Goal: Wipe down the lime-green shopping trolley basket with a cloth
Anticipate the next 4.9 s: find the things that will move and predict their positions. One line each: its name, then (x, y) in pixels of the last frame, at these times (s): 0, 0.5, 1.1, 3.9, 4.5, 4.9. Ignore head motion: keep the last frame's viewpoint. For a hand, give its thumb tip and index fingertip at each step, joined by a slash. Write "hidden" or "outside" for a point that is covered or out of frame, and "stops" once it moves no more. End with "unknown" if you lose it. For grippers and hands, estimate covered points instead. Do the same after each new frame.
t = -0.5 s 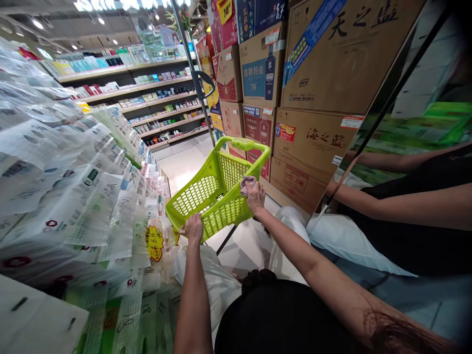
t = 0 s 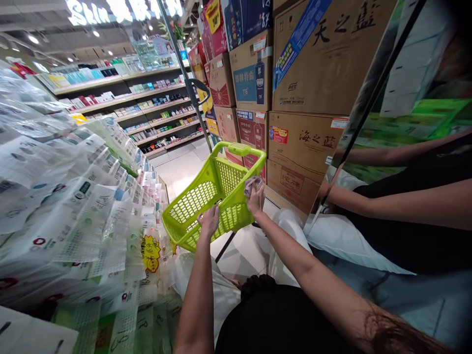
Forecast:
small purple-grey cloth: (252, 185) (248, 202) (249, 196) (256, 203) (247, 198) (249, 201)
left hand: (214, 207)/(218, 207) (217, 208)/(220, 208) (218, 209)/(222, 208) (220, 211)/(224, 210) (227, 211)/(227, 206) (218, 219)/(217, 225)
right hand: (251, 191)/(254, 178) (248, 208)/(247, 194) (246, 200)/(247, 192) (251, 205)/(251, 197) (244, 205)/(243, 197) (245, 206)/(246, 196)

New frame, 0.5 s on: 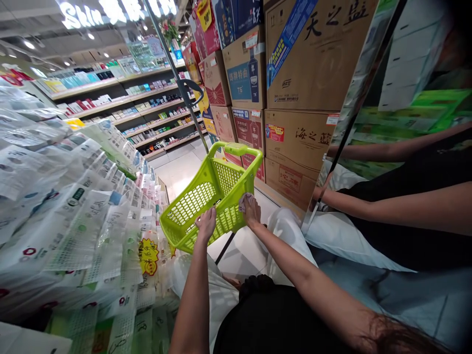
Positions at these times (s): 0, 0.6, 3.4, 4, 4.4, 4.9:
left hand: (213, 209)/(217, 209) (214, 210)/(218, 209) (216, 212)/(221, 211) (223, 212)/(224, 207) (215, 221)/(214, 227) (216, 219)/(215, 229)

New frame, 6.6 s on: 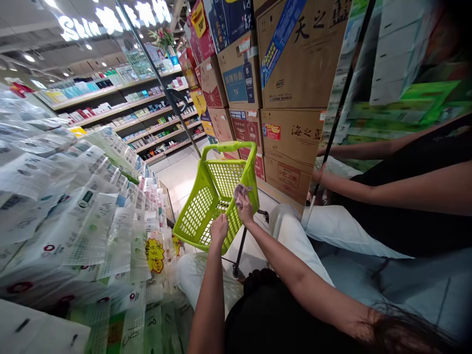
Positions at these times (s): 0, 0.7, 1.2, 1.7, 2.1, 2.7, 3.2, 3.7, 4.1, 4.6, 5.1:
small purple-grey cloth: (240, 194) (241, 202) (242, 208) (241, 205) (240, 206) (238, 209) (239, 216) (238, 218) (239, 223) (239, 220) (238, 216)
left hand: (224, 216)/(227, 222) (224, 218)/(227, 221) (225, 218)/(230, 222) (223, 223)/(225, 231) (221, 225)/(224, 231) (220, 226)/(221, 236) (221, 224)/(223, 234) (222, 224)/(226, 236) (214, 226)/(220, 232) stops

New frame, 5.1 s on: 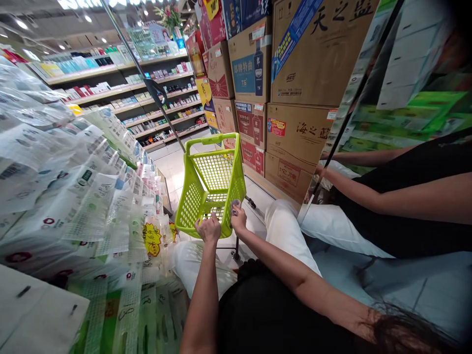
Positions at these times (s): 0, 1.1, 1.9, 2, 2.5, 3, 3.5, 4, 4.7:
lime-green shopping trolley: (212, 187) (210, 190) (210, 188) (210, 188) (211, 188) (210, 189) (210, 187) (208, 186) (202, 185)
small purple-grey cloth: (235, 207) (230, 196) (233, 179) (233, 181) (233, 183) (233, 199) (238, 198) (240, 203) (241, 212)
left hand: (213, 213)/(220, 222) (218, 215)/(225, 226) (219, 216)/(226, 226) (220, 215)/(226, 226) (223, 214)/(229, 224) (201, 217)/(203, 229) (208, 214)/(210, 225) (209, 214)/(211, 223) (211, 214)/(212, 221)
right hand: (234, 218)/(232, 207) (234, 205)/(222, 198) (236, 190)/(226, 185) (235, 191)/(225, 186) (237, 193)/(228, 190) (238, 212)/(226, 203) (243, 210)/(232, 201) (243, 211)/(234, 201) (240, 219)/(238, 209)

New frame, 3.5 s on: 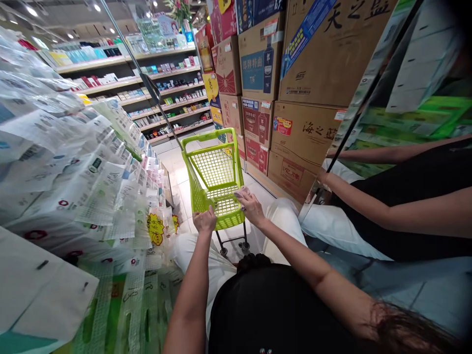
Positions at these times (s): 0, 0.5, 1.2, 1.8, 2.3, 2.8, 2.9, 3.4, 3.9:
small purple-grey cloth: (241, 194) (242, 198) (243, 207) (246, 204) (246, 198) (247, 198) (249, 203) (247, 212) hidden
right hand: (245, 206)/(234, 196) (245, 207)/(237, 196) (241, 215)/(240, 205) (243, 210)/(243, 201) (245, 205)/(243, 197) (249, 199)/(246, 194) (248, 205)/(245, 203) (246, 206)/(245, 208) unknown

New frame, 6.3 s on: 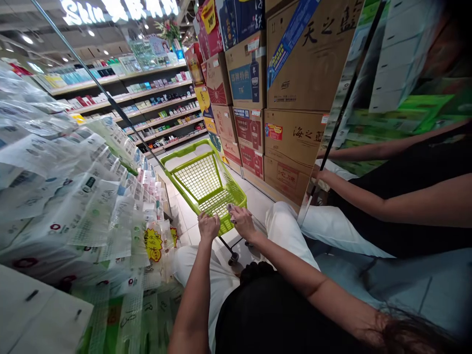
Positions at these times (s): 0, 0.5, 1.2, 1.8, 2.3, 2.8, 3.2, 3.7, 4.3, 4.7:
small purple-grey cloth: (231, 208) (241, 203) (251, 206) (253, 204) (253, 206) (257, 202) (259, 200) (255, 205) (255, 195) (256, 193)
left hand: (218, 214)/(218, 224) (223, 215)/(225, 227) (226, 216)/(229, 226) (228, 216)/(229, 229) (225, 217)/(226, 229) (226, 218)/(227, 230) (227, 217)/(229, 230) (227, 217)/(229, 230) (230, 217)/(233, 228) (218, 209)/(219, 218)
right hand: (239, 211)/(232, 209) (244, 208)/(239, 207) (249, 213)/(248, 201) (254, 206)/(252, 201) (252, 208)/(252, 203) unknown

